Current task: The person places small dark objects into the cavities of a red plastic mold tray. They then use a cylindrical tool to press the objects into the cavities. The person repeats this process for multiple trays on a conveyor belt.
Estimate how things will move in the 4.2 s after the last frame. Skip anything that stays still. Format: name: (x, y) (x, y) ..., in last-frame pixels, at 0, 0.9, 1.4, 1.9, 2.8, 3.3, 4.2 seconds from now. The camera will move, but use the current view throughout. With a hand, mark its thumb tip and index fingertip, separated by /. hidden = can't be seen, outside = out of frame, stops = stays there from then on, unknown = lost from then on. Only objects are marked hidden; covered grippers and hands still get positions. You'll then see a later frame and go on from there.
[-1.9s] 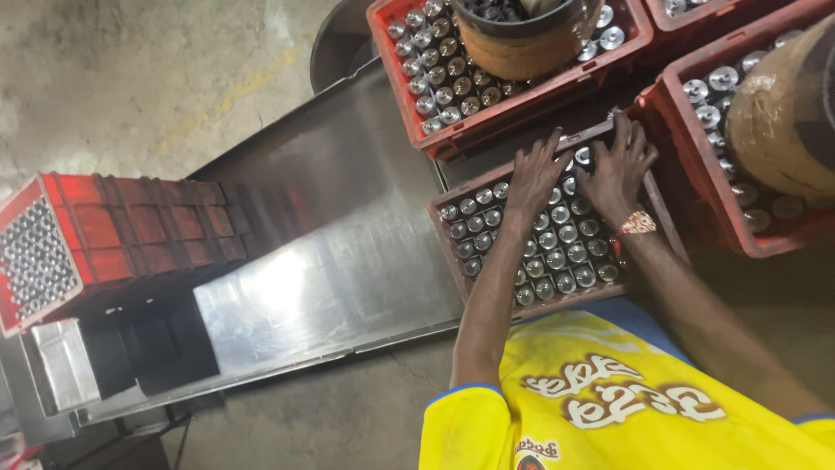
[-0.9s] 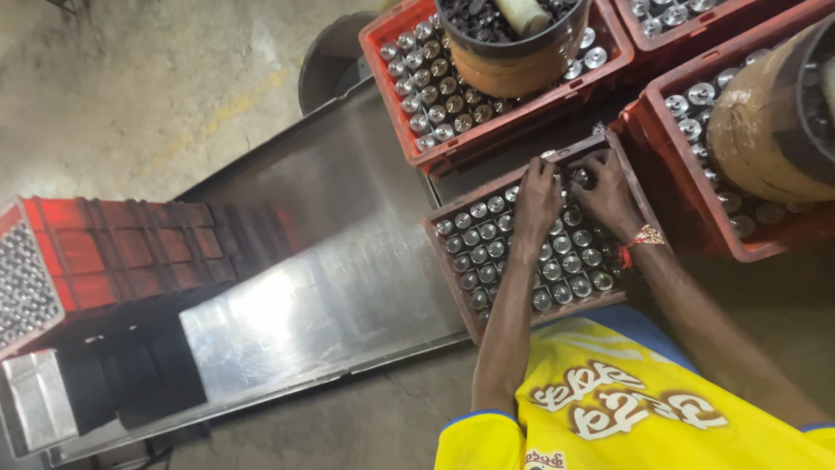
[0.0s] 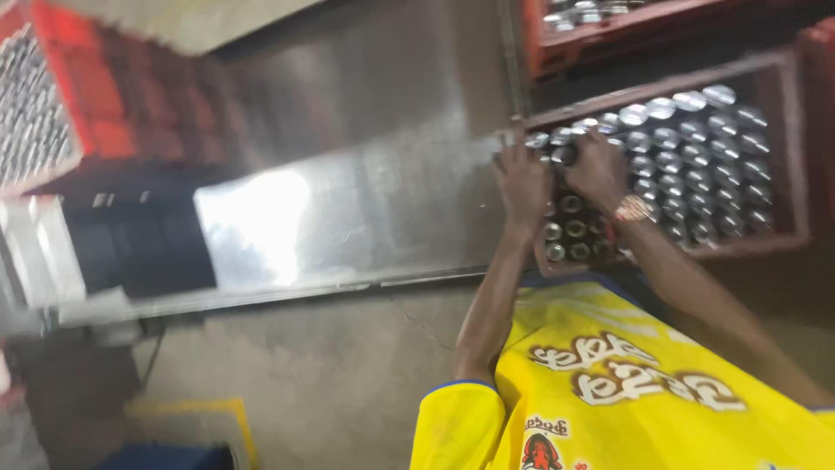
shiny metal cylinder: hidden hidden hidden hidden hidden (547, 142) (627, 142)
left hand: (546, 166)/(538, 150) (546, 174)/(542, 146) (666, 354)/(688, 316) (645, 298)/(649, 286) (574, 162)/(584, 142) (565, 138)/(560, 134) (619, 152)/(626, 128)
right hand: (555, 165)/(572, 145) (569, 173)/(564, 145) (569, 170)/(560, 138) (559, 167)/(556, 145) (595, 161)/(615, 139) (631, 139)/(634, 141) (641, 152)/(664, 122)

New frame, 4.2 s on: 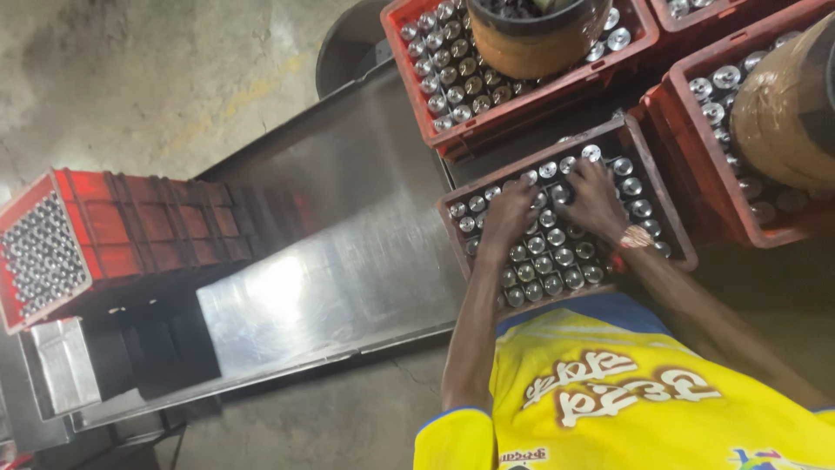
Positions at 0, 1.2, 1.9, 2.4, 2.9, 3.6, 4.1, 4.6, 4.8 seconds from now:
left hand: (534, 209)/(534, 189) (576, 185)/(581, 181) (582, 192)/(573, 173) (589, 189)/(585, 176) (549, 206)/(548, 201) (488, 257)/(468, 232) (492, 250)/(472, 232) (492, 252)/(468, 227) (484, 260)/(469, 243)
right hand: (556, 205)/(568, 178) (600, 178)/(597, 170) (591, 196)/(603, 174) (618, 177)/(613, 168) (634, 208)/(643, 181) (629, 187)/(624, 171) (644, 182)/(636, 166) (592, 184)/(591, 173) (512, 246)/(513, 230)

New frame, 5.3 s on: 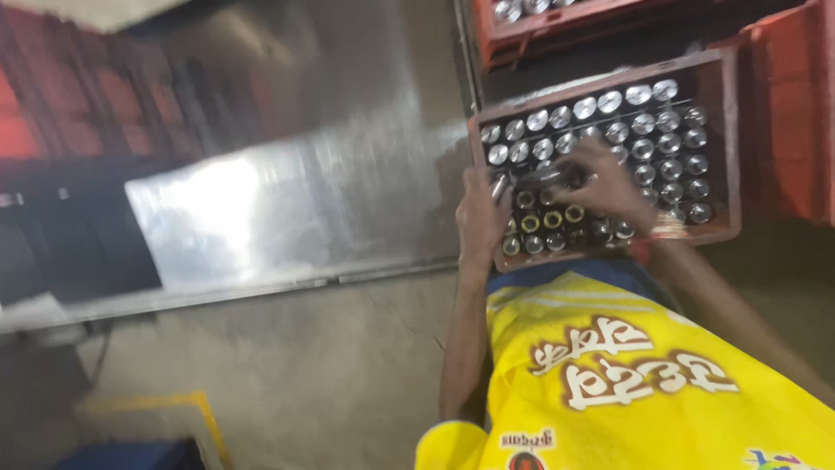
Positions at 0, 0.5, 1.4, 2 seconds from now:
shiny metal cylinder: (553, 175) (518, 176) hidden hidden
left hand: (509, 186)/(490, 167) (502, 190)/(502, 177) (532, 182)/(526, 166) (554, 182)/(561, 165)
right hand: (549, 188)/(554, 168) (521, 200)/(518, 167) (590, 167)/(596, 139) (592, 170)/(601, 160)

